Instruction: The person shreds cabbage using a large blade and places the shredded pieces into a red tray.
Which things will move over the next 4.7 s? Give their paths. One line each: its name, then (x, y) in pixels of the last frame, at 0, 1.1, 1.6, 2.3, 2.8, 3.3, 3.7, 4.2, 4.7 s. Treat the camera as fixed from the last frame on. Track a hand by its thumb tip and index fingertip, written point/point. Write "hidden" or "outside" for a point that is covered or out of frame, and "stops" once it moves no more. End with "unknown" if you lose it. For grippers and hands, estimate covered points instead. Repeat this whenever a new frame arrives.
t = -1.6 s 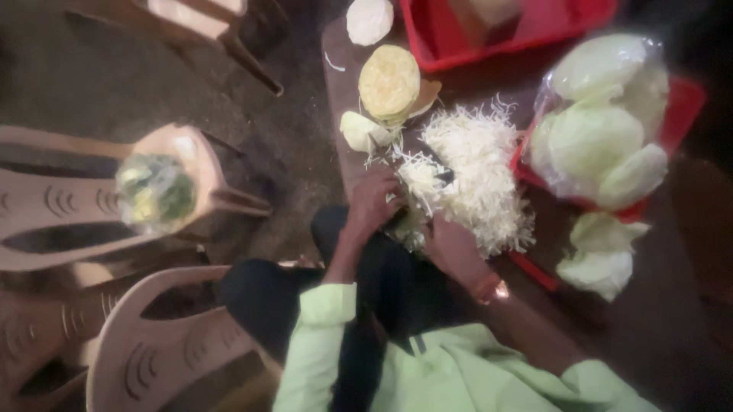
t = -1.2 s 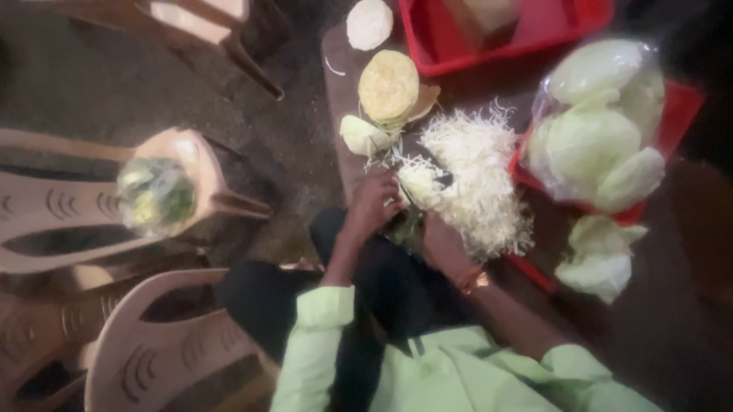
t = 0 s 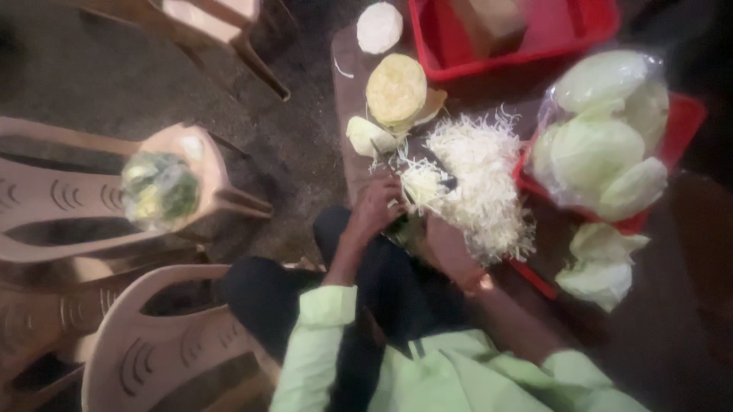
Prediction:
large knife: (411, 203) (402, 195) (407, 210) (405, 197) (407, 208) (400, 194) (394, 189) (401, 201) (402, 207)
right hand: (420, 233)/(429, 219) (421, 235)/(428, 225) (419, 240)/(426, 228) (424, 239)/(430, 234) (424, 246)/(433, 241) (423, 247)/(435, 238) (418, 233)/(425, 222) (417, 235)/(425, 225) (418, 243)/(427, 229)

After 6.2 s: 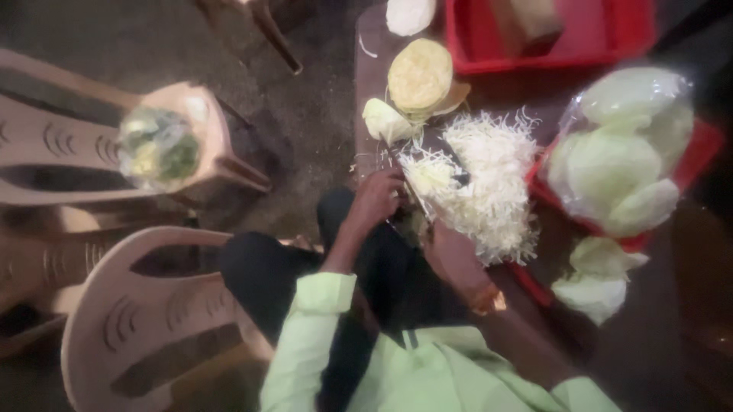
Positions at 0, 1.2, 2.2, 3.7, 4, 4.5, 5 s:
large knife: (408, 183) (406, 190) (407, 189) (405, 199) (404, 197) (422, 190) (483, 157)
pile of shredded cabbage: (490, 188) (490, 188) (490, 188) (490, 188) (490, 188) (490, 188) (476, 193)
left hand: (402, 203)/(404, 199) (399, 203)/(400, 200) (404, 201)/(401, 197) (397, 203)/(396, 198) (401, 202)/(399, 192) (410, 196)/(409, 189) (412, 192)/(412, 186)
right hand: (425, 235)/(437, 229) (425, 238)/(435, 231) (416, 227)/(427, 215) (411, 229)/(420, 224) (414, 228)/(422, 220) (431, 223)/(441, 217) (475, 210)/(488, 211)

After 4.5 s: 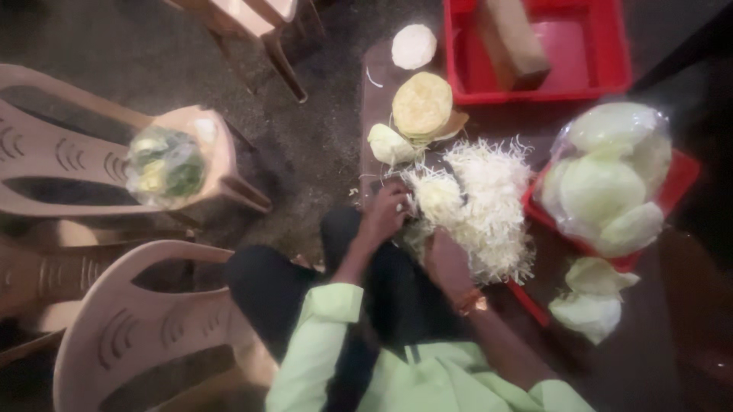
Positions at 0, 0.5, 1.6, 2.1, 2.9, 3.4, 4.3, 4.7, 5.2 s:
large knife: (419, 208) (477, 179) (416, 216) stops
pile of shredded cabbage: (486, 209) (469, 213) (483, 209) stops
right hand: (427, 239)/(436, 235) (469, 228)/(482, 230) (424, 237)/(432, 235) (424, 242)/(431, 238) (426, 235)/(433, 232) (426, 238)/(434, 235) stops

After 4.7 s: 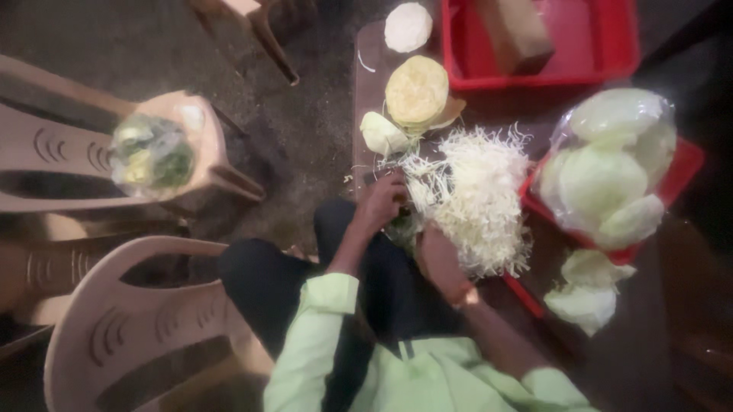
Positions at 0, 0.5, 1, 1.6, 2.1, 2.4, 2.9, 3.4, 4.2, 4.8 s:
large knife: (412, 203) (412, 202) (412, 207) (413, 208) (413, 206) (409, 210) (411, 208) (407, 208) (432, 178) (483, 202)
pile of shredded cabbage: (481, 200) (481, 200) (481, 200) (481, 200) (481, 200) (481, 200) (481, 200) (481, 200) (485, 195) (497, 209)
left hand: (398, 200)/(406, 198) (398, 202)/(405, 198) (400, 200)/(406, 200) (399, 203)/(405, 203) (398, 204)/(403, 202) (397, 205)/(404, 208) (397, 202)/(404, 201) (390, 202)/(398, 200) (407, 206)/(413, 198) (433, 207)/(442, 193)
right hand: (422, 237)/(430, 227) (420, 236)/(430, 225) (419, 240)/(430, 225) (418, 238)/(428, 225) (417, 241)/(428, 230) (417, 242)/(426, 233) (417, 240)/(424, 235) (413, 240)/(421, 229) (435, 237)/(446, 230) (485, 259)/(491, 257)

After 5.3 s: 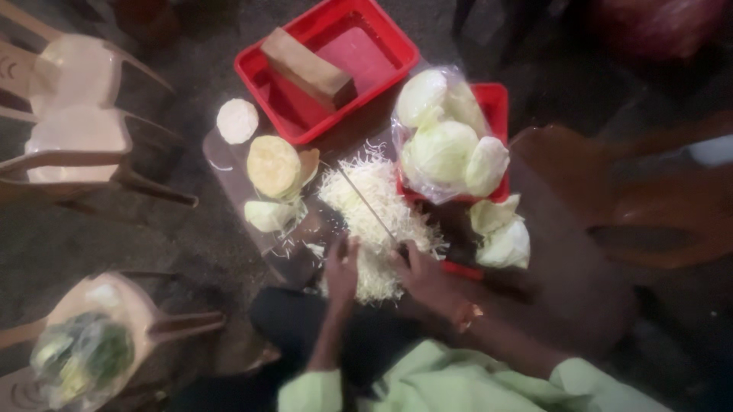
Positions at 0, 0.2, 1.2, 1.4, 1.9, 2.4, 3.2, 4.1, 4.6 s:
large knife: (369, 208) (365, 208) (402, 204) (405, 208) (418, 246) (443, 284) hidden hidden hidden
pale green cabbage piece: (487, 166) (487, 166) (482, 162) (478, 164) (478, 169) (480, 177) (475, 173) (468, 171) hidden
left hand: (354, 244)/(348, 234) (375, 239)/(388, 244) (387, 259)/(369, 230) (387, 259)/(373, 235) (378, 286)/(375, 259) (413, 293)/(412, 284) (413, 302)/(419, 297) (414, 299)/(412, 294) (401, 291)/(400, 279)
right hand: (394, 258)/(399, 250) (386, 252)/(393, 233) (478, 135)/(490, 122) (471, 144)/(472, 134) (465, 185)/(474, 129) (453, 210)/(474, 142) (472, 242)/(506, 185) (438, 219)/(458, 152) (439, 166)/(434, 162)

